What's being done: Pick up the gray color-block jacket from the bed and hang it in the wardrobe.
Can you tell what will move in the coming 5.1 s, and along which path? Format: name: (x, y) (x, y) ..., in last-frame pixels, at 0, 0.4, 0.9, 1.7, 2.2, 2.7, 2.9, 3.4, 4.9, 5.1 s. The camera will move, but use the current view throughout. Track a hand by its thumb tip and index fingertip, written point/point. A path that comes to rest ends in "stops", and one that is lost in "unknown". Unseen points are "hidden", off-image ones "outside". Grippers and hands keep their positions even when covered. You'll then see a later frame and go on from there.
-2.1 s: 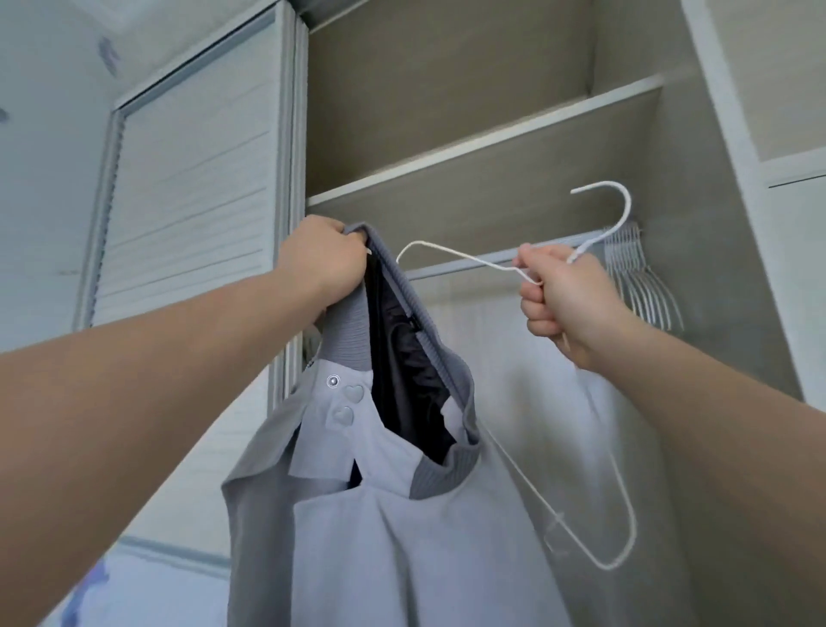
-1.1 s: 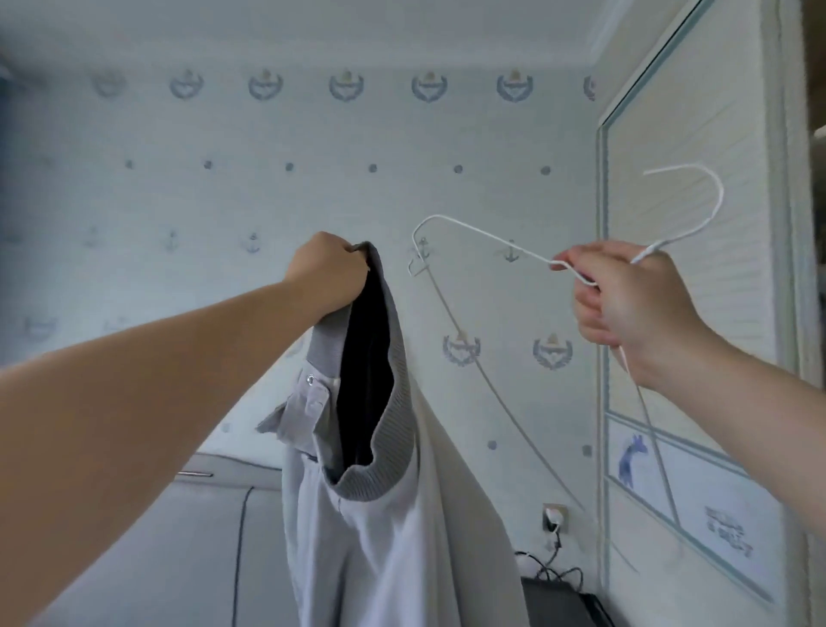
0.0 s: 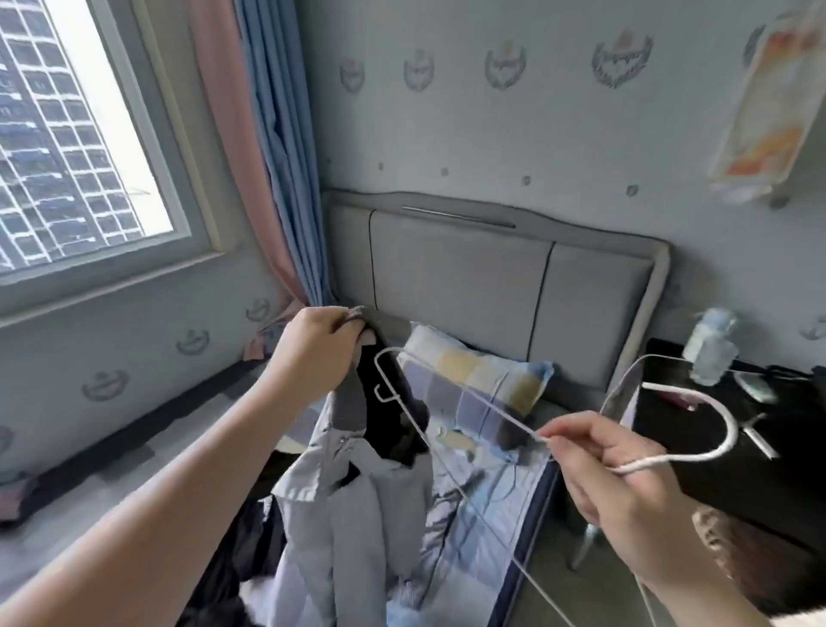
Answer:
gray color-block jacket: (355, 498) (375, 575) (379, 586) (364, 558) (367, 577) (362, 579) (355, 571) (366, 589) (380, 598) (384, 613)
white wire hanger: (542, 485) (491, 553) (473, 570) (457, 511) (438, 482) (413, 443) (400, 445) (401, 475) (402, 488) (403, 466)
left hand: (357, 315)/(359, 343) (367, 435)/(395, 443) (416, 479)/(445, 488) (382, 472)/(389, 480) (412, 481)/(400, 501) (379, 450)/(373, 474) (370, 448)/(365, 471) (368, 478)/(353, 499) (379, 503)/(359, 535) (387, 481)/(375, 516)
right hand: (549, 440)/(540, 445) (475, 511)/(472, 524) (446, 504)/(445, 531) (483, 493)/(484, 528) (458, 488)/(457, 510) (406, 529)/(410, 535) (418, 542)/(414, 548) (485, 574)/(487, 578) (498, 475)/(493, 489) (434, 522)/(434, 540)

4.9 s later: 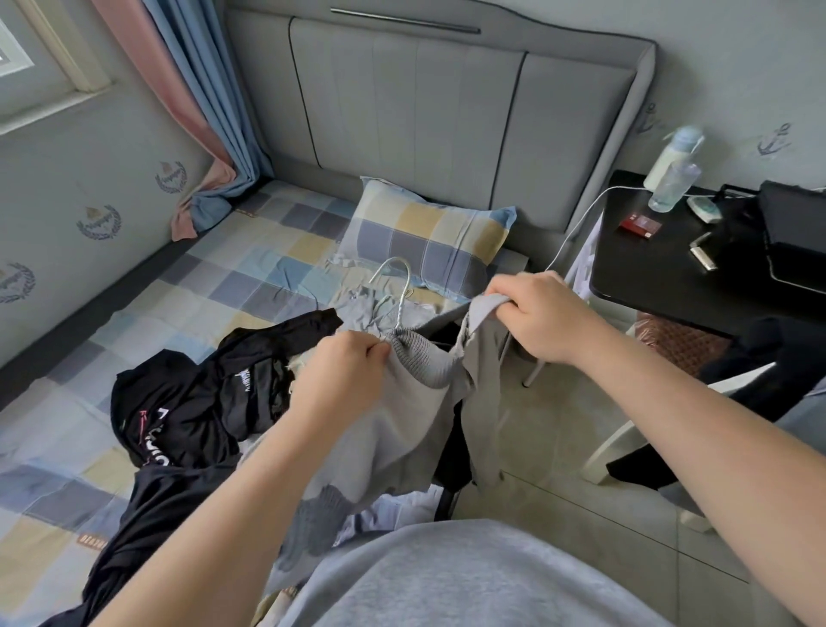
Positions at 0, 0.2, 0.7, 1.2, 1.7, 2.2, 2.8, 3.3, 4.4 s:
gray color-block jacket: (394, 420) (406, 429) (442, 371) (445, 384) (475, 398) (507, 397) (484, 402) (483, 411) (439, 372)
white wire hanger: (400, 323) (400, 300) (431, 256) (475, 263) (491, 311) (555, 289) (553, 307) (534, 299) (409, 243)
left hand: (377, 341)/(363, 371) (383, 318)/(378, 351) (402, 271)/(394, 296) (343, 235)/(359, 242) (401, 267)/(406, 284) (371, 336)/(370, 301) (340, 282)/(358, 279) (412, 313)/(415, 320) (340, 271)/(342, 291)
right hand: (500, 296)/(496, 310) (453, 341)/(454, 358) (516, 270)/(524, 291) (520, 268)/(544, 306) (480, 295)/(480, 306) (540, 236)/(533, 280) (516, 287)/(511, 321) (495, 274)/(495, 310) (566, 315)/(569, 317)

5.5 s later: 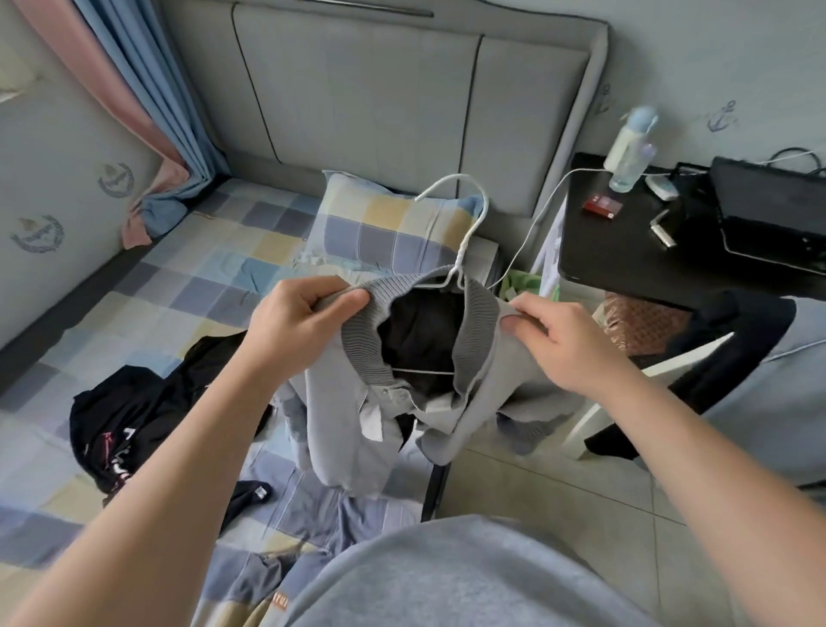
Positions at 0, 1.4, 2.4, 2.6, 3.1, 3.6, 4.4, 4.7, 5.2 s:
gray color-block jacket: (413, 388) outside outside outside hidden hidden hidden hidden hidden
left hand: (365, 289)/(353, 312) outside outside outside unknown
right hand: (506, 319)/(499, 325) outside outside unknown

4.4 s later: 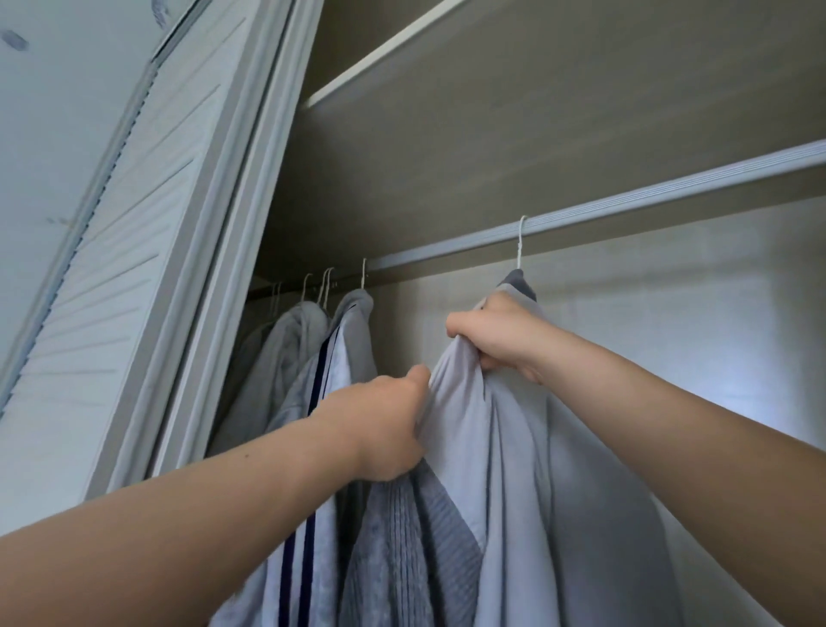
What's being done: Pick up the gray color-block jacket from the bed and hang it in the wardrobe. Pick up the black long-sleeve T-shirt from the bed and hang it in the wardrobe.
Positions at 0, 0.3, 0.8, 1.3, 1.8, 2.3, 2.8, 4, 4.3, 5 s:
gray color-block jacket: (497, 485) (425, 492) (341, 501) (282, 607) hidden hidden hidden hidden hidden hidden
white wire hanger: (520, 256) (430, 274) (387, 286) (375, 273) hidden hidden hidden hidden hidden hidden
left hand: (411, 432)/(412, 404) (353, 441)/(363, 416) (302, 455)/(323, 432) (186, 496)/(218, 467) unknown
right hand: (450, 326)/(468, 327) (419, 345)/(411, 341) (411, 349)/(394, 345) (300, 413)/(284, 382) unknown

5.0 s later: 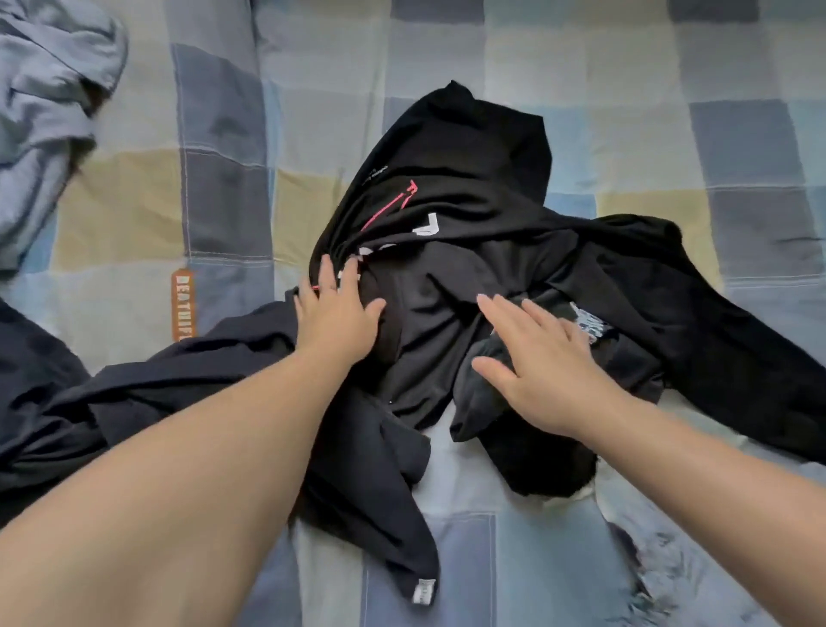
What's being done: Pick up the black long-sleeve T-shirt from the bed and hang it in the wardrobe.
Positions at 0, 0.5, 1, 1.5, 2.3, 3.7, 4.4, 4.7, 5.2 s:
black long-sleeve T-shirt with red and white print: (445, 239) (447, 237) (445, 256) (485, 329) (508, 420) hidden hidden hidden hidden
left hand: (379, 297)/(349, 256) (346, 273)/(330, 254) (361, 269)/(328, 250) (394, 357)/(386, 347) (497, 512)/(479, 450) unknown
right hand: (475, 352)/(481, 290) (374, 211)/(369, 165) (391, 209)/(394, 203) (491, 398)/(496, 400) (552, 444)/(567, 447) unknown

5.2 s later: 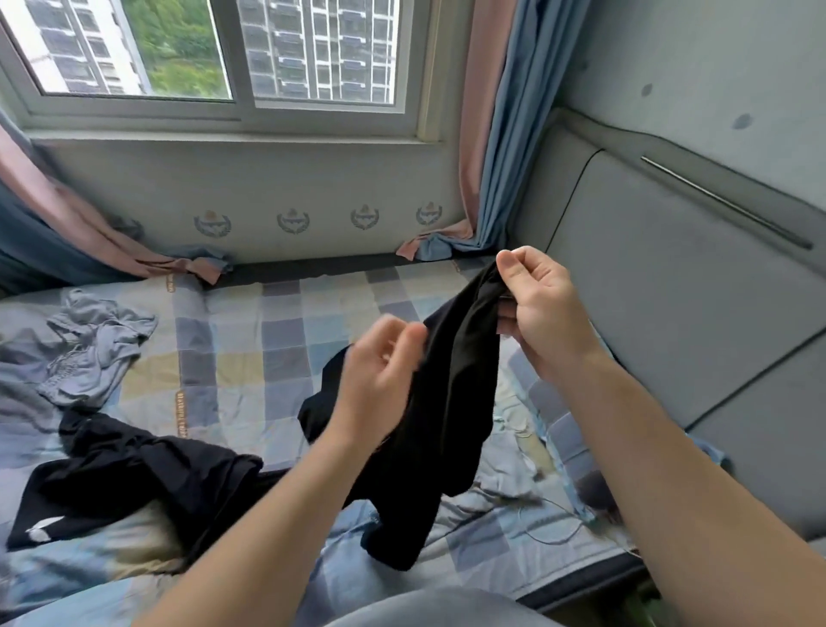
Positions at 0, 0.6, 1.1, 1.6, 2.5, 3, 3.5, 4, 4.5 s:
black long-sleeve T-shirt with red and white print: (432, 407) (469, 393) (426, 445) (431, 422) (494, 435) (467, 455) (465, 432) (515, 437) (501, 408)
left hand: (427, 327)/(420, 352) (410, 333)/(432, 335) (412, 319)/(429, 322) (354, 312)/(372, 312) (461, 411)/(463, 428) (439, 324)/(449, 340) (398, 305)/(412, 314) (499, 434)/(492, 407) (452, 383)/(451, 411)
right hand: (498, 253)/(499, 279) (522, 284)/(518, 289) (411, 389)/(415, 369) (516, 396)/(514, 408) (525, 293)/(509, 291) (482, 397)/(482, 394) (491, 398)/(515, 420) (534, 329)/(521, 343) (580, 291)/(569, 291)

